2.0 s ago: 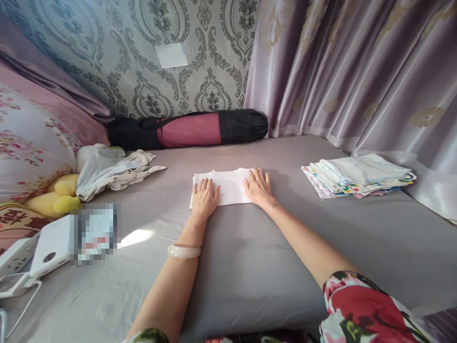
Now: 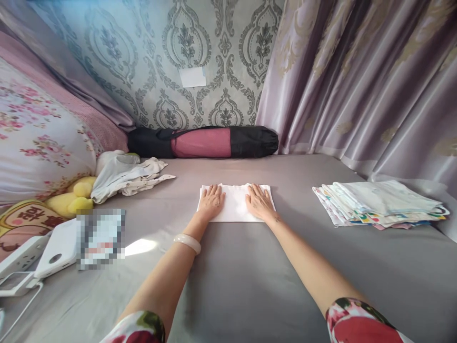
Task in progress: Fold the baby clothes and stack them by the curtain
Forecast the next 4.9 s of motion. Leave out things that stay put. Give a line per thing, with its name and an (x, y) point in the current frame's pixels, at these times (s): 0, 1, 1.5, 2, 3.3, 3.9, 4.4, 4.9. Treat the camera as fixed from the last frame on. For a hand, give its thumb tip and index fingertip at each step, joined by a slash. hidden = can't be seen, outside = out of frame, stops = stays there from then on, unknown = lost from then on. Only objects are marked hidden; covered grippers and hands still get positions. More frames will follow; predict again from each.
folded white baby top: (236, 203) (237, 204) (237, 203) (238, 193) (237, 204) stops
left hand: (223, 194)/(221, 187) (215, 192)/(215, 188) (214, 190)/(215, 188) (210, 175)/(211, 174) (201, 219)/(212, 217) (237, 206)/(233, 196) (234, 198)/(232, 197) (233, 197)/(234, 190)
right hand: (248, 196)/(248, 187) (258, 193)/(255, 190) (257, 190)/(255, 187) (265, 176)/(261, 172) (274, 222)/(258, 220) (240, 206)/(239, 195) (238, 198)/(237, 195) (236, 199)/(234, 190)

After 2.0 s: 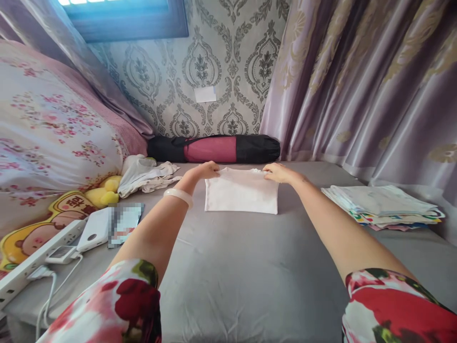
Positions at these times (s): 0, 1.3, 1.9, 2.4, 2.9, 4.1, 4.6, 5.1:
folded white baby top: (241, 191) (241, 202) stops
left hand: (218, 175)/(218, 175) (208, 214)/(218, 213) (240, 204)/(237, 196) (238, 197)/(236, 197) (237, 197)/(238, 191) (226, 193)/(222, 189) (224, 193)/(221, 189) (220, 194)/(218, 190)
right hand: (266, 177)/(262, 175) (274, 218)/(259, 217) (243, 204)/(242, 195) (242, 197)/(240, 195) (240, 198)/(238, 191) (250, 193)/(253, 187) (252, 193)/(255, 188) (261, 194)/(264, 189)

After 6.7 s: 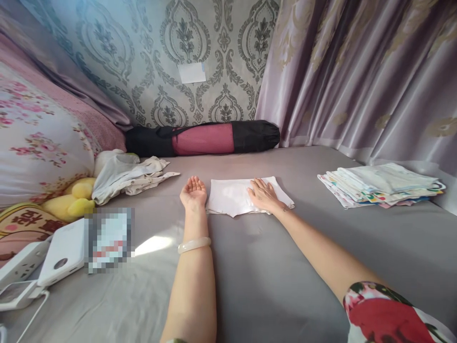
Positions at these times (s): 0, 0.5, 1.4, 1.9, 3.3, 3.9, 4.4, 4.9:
left hand: (189, 186)/(188, 181) (189, 187)/(187, 182) (186, 187)/(184, 183) (185, 188)/(184, 183) (183, 186)/(184, 182) (225, 183)/(227, 179) (239, 189)/(240, 184) (243, 191)/(241, 183)
right hand: (248, 189)/(250, 182) (239, 188)/(241, 181) (221, 190)/(224, 183) (219, 191)/(223, 183) (208, 199)/(208, 189) (227, 194)/(228, 185) (244, 191)/(242, 183) (250, 190)/(246, 181)

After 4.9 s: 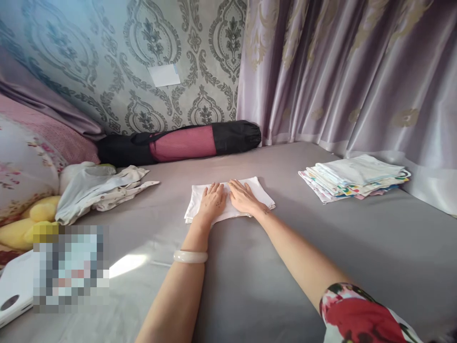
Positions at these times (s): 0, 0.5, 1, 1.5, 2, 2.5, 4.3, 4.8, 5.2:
folded white baby top: (228, 198) (228, 198) (228, 198) (228, 198) (228, 198) (228, 198) (293, 172) (367, 160) (380, 153)
left hand: (225, 194)/(223, 186) (234, 197)/(231, 189) (219, 192)/(215, 186) (211, 190)/(207, 184) (216, 191)/(210, 187) (230, 195)/(226, 188) (262, 160)/(253, 162) (325, 153)/(315, 155) (342, 156)/(330, 161)
right hand: (231, 192)/(228, 184) (238, 191)/(236, 184) (242, 187)/(241, 182) (244, 185)/(247, 179) (242, 187)/(246, 180) (237, 193)/(236, 184) (318, 167)/(321, 167) (378, 147)/(383, 149) (393, 146)/(393, 147)

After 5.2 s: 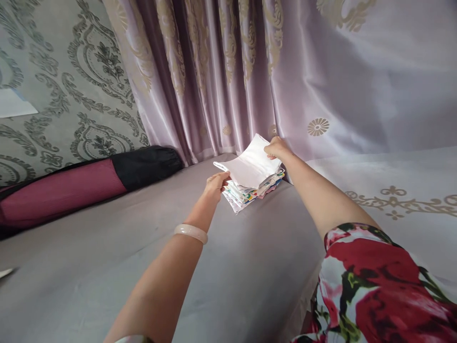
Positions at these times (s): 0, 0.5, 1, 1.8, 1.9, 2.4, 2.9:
folded white baby top: (250, 166) (252, 172) stops
left hand: (232, 171)/(228, 176) (235, 182)/(231, 185) (177, 219)/(176, 217) (136, 245)/(133, 238) stops
right hand: (266, 154)/(266, 154) (268, 161)/(268, 160) (267, 163)/(268, 164) (239, 174)/(242, 171) (240, 174)/(243, 171) (227, 182)/(229, 174) (222, 187)/(222, 179)

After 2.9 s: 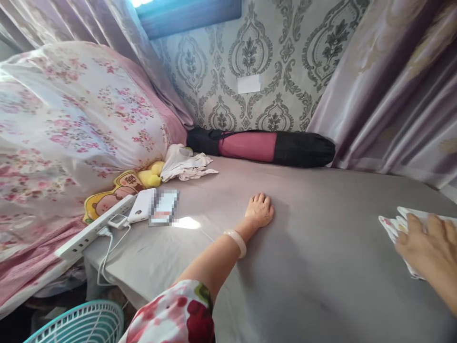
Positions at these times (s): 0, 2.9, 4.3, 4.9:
white long-sleeved baby shirt: (179, 163) hidden (295, 199) (304, 223)
right hand: (406, 227)/(407, 217) (276, 215)/(279, 205) (327, 190)/(321, 189) (309, 204)/(304, 203)

